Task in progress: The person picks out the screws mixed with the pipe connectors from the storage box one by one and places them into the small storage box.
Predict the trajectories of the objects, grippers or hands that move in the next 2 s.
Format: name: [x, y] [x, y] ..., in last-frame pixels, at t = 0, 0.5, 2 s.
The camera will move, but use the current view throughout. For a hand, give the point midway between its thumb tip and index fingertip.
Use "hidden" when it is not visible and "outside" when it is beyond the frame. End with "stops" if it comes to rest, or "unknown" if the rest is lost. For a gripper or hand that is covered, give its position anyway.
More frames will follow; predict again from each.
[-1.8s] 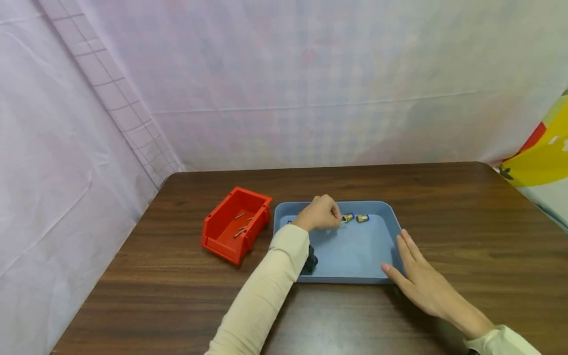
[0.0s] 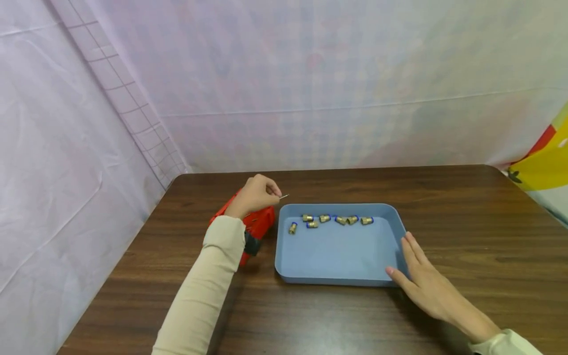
small silver screw: [284, 196] [260, 203] hidden
left hand: [287, 199] [264, 204] unknown

